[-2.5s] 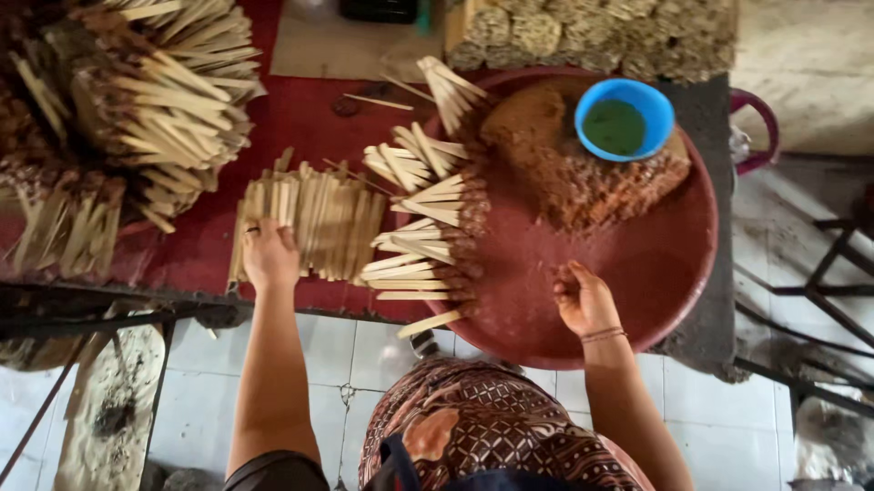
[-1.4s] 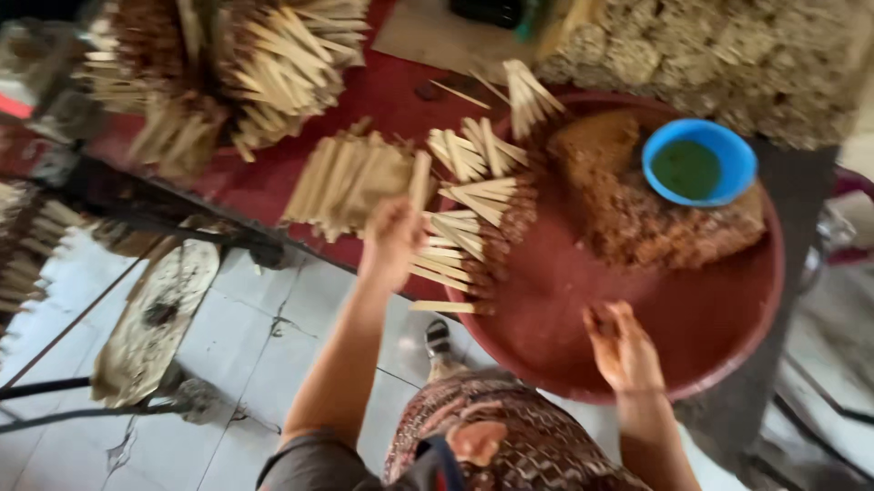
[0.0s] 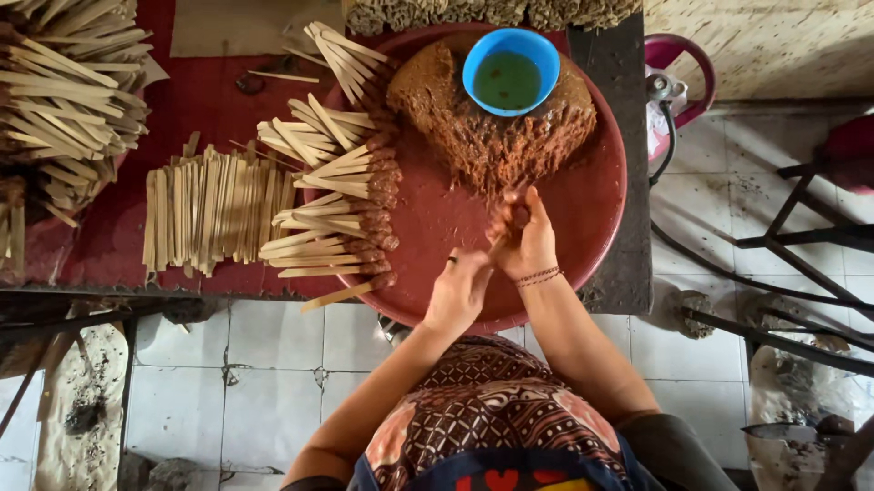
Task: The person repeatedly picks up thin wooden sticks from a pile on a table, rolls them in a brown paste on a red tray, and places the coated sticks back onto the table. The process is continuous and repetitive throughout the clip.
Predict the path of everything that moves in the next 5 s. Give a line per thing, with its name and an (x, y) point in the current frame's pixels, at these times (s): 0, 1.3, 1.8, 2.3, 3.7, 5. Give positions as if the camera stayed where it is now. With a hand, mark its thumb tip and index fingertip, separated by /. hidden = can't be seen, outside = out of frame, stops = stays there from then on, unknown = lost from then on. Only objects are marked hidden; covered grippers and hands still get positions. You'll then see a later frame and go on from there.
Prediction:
flat wooden stick: (494, 247) (470, 242) (379, 307) (356, 306) stops
flat wooden stick: hidden hidden hidden hidden (345, 214) (502, 238)
left hand: (489, 269)/(488, 264) (451, 265)/(457, 251) (382, 321)/(383, 314) (245, 214)/(251, 212) (352, 232)/(377, 245) (496, 269)/(495, 261)
right hand: (532, 188)/(507, 200) (544, 177)/(527, 185) (527, 178)/(534, 179) (515, 197)/(523, 219) (511, 217)/(499, 225) (564, 202)/(504, 191)

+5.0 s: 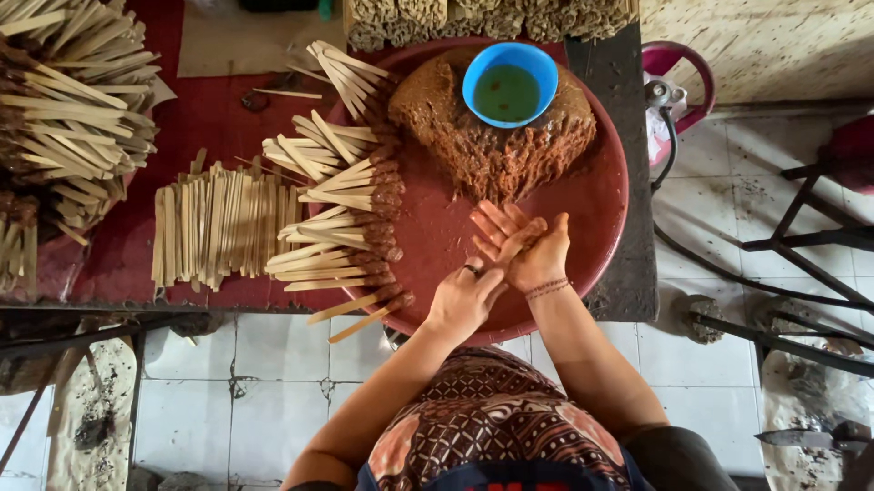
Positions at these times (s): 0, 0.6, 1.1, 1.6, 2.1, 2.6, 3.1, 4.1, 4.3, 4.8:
flat wooden stick: (508, 254) (492, 256) (430, 260) (422, 309) (386, 327) (367, 327) stops
flat wooden stick: hidden hidden hidden hidden hidden hidden hidden hidden (228, 193) (490, 266)
left hand: (503, 284)/(501, 276) (479, 260)/(483, 288) (415, 281)/(411, 276) (400, 338)/(400, 319) (365, 343)/(403, 312) (228, 221)/(232, 222) (223, 223)/(230, 224) (255, 231)/(254, 229) (231, 221)/(237, 221) (472, 294)/(477, 289)
right hand: (569, 217)/(509, 208) (550, 179)/(522, 207) (477, 105)/(500, 67) (567, 146)/(568, 151) (555, 188)/(566, 185) (549, 231)/(541, 218) (584, 173)/(573, 165) (518, 246)/(511, 251) (521, 245)/(515, 247) (520, 223)/(497, 216)

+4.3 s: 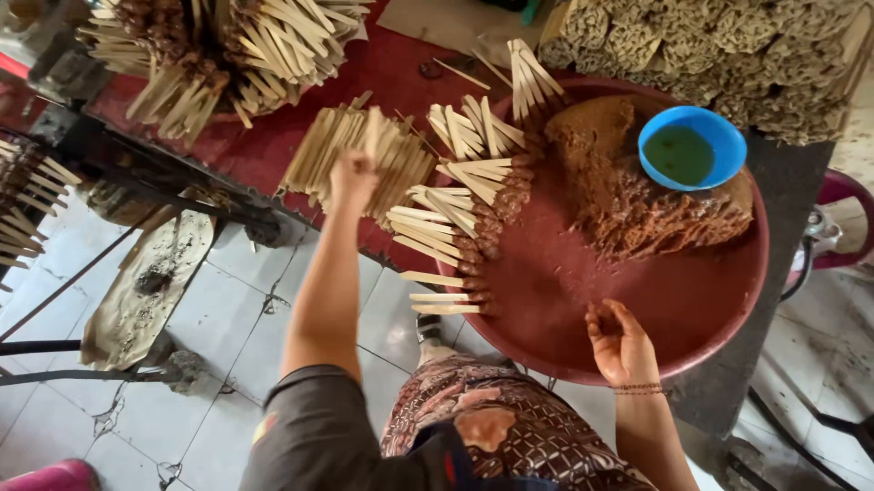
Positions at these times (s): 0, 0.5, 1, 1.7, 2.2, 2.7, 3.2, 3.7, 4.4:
flat wooden stick: (371, 140) (580, 312) (595, 300) (612, 306) (604, 319) (557, 282) (471, 329) (466, 316) (459, 313)
flat wooden stick with paste tip: (440, 280) (440, 280) (440, 280) (440, 280) (440, 280) (440, 280) (440, 280) (452, 294) (446, 297)
left hand: (371, 166)/(374, 167) (557, 328)/(562, 325) (576, 323)/(579, 315) (596, 309)/(585, 330) (588, 327)/(580, 342) (534, 300)/(547, 287) (467, 343)/(469, 337) (464, 311)/(464, 290) (410, 190)/(414, 177)
right hand: (615, 306)/(609, 304) (636, 285)/(615, 268) (658, 291)/(631, 265) (704, 269)/(663, 270) (685, 275)/(649, 295) (649, 258)/(646, 260) (632, 259)/(641, 260) (674, 272)/(663, 283) (710, 240)/(719, 237)

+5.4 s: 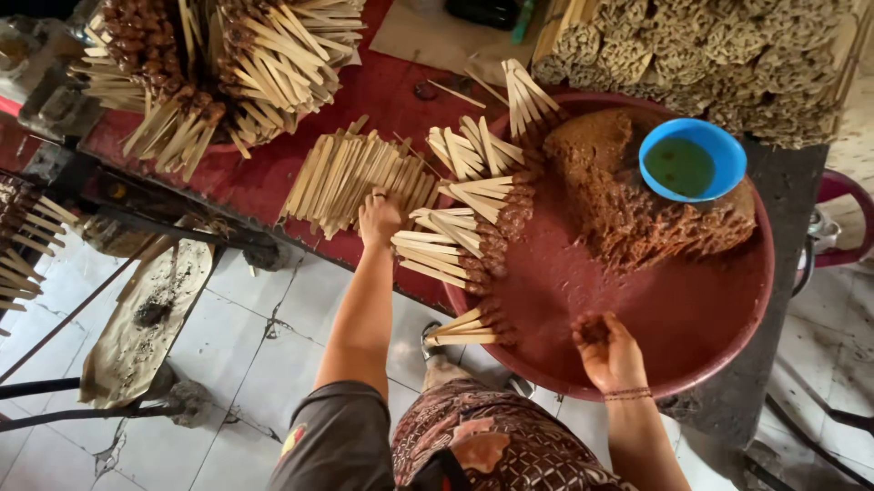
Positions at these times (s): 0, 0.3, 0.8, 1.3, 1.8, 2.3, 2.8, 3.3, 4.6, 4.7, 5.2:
flat wooden stick: hidden (402, 168) (593, 322) (607, 319) (621, 329) (606, 310) (517, 332) (496, 354) (483, 355) stops
left hand: (402, 205)/(394, 209) (397, 211)/(398, 199) (575, 331)/(581, 337) (587, 336)/(583, 331) (614, 337)/(601, 355) (590, 326)/(588, 320) (508, 350)/(503, 334) (484, 375)/(498, 349) (378, 210)/(379, 191) (377, 198)/(378, 191) (380, 187)/(384, 191)
right hand: (609, 314)/(598, 315) (618, 315)/(611, 308) (656, 280)/(633, 277) (704, 301)/(636, 277) (699, 269)/(670, 289) (701, 271)/(660, 275) (651, 157)/(691, 115) (701, 213)/(719, 201) (702, 235)/(711, 222) (695, 233)/(705, 205) (679, 270)/(686, 268)

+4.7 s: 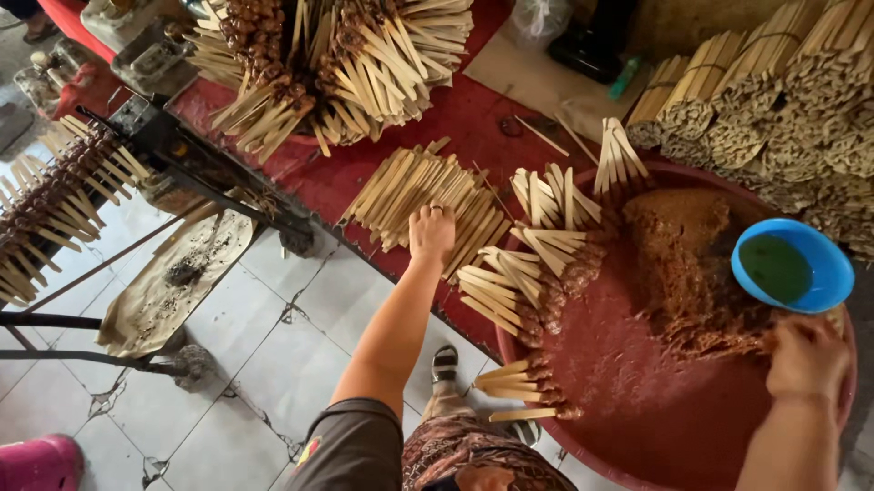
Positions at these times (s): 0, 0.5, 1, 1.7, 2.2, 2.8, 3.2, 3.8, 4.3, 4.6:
flat wooden stick: hidden (463, 186) (633, 394) (638, 395) (648, 403) (547, 390) (530, 425) (530, 425) (546, 425) (546, 425)
left hand: (444, 220)/(445, 212) (463, 217)/(465, 221) (637, 433)/(639, 432) (655, 430)/(653, 424) (669, 435)/(663, 435) (564, 413)/(577, 403) (522, 433)/(544, 424) (532, 426)/(514, 416) (435, 227)/(438, 226) (441, 211)/(445, 198)
right hand: (774, 333)/(792, 307) (755, 371)/(764, 372) (698, 393)/(692, 369) (788, 425)/(716, 377) (788, 395)/(751, 400) (761, 320)/(797, 324) (766, 325)/(787, 317) (773, 354)/(788, 371) (782, 333)/(787, 328) (756, 372)/(761, 376)

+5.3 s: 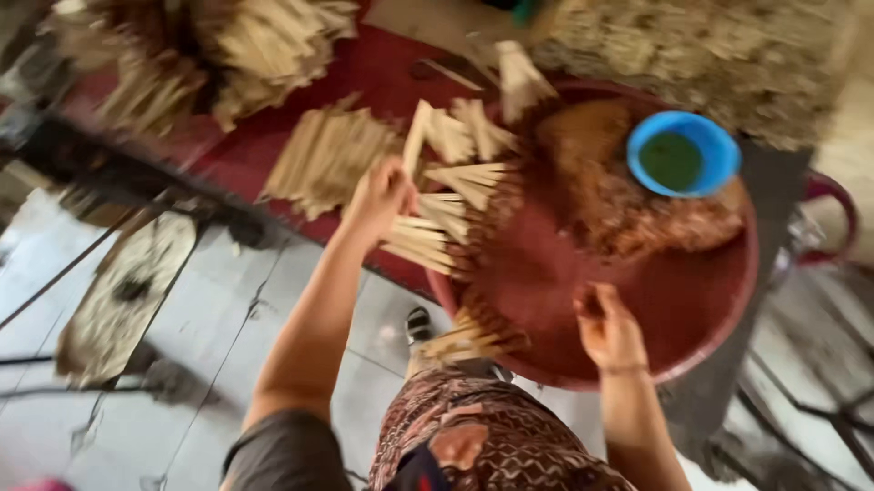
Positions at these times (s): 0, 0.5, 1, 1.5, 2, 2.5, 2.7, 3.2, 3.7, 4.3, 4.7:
flat wooden stick: (414, 142) (582, 314) (601, 312) (608, 337) (619, 308) (594, 277) (597, 271) (600, 269) (573, 258) (453, 274) (453, 282)
left hand: (410, 183)/(413, 189) (564, 320)/(571, 326) (568, 331)/(568, 330) (591, 349)/(591, 353) (590, 320)/(589, 331) (570, 295)/(576, 283) (571, 291)/(577, 284) (569, 287)/(578, 278) (550, 278)/(561, 266) (431, 300)/(434, 282) (435, 286)/(445, 285)
right hand: (602, 288)/(597, 283) (647, 270)/(623, 266) (668, 281)/(624, 268) (696, 277)/(656, 296) (708, 261)/(671, 275) (660, 243)/(642, 236) (663, 241)/(639, 226) (689, 240)/(636, 218) (693, 205)/(669, 185) (714, 178)/(718, 175) (677, 214)/(690, 204)

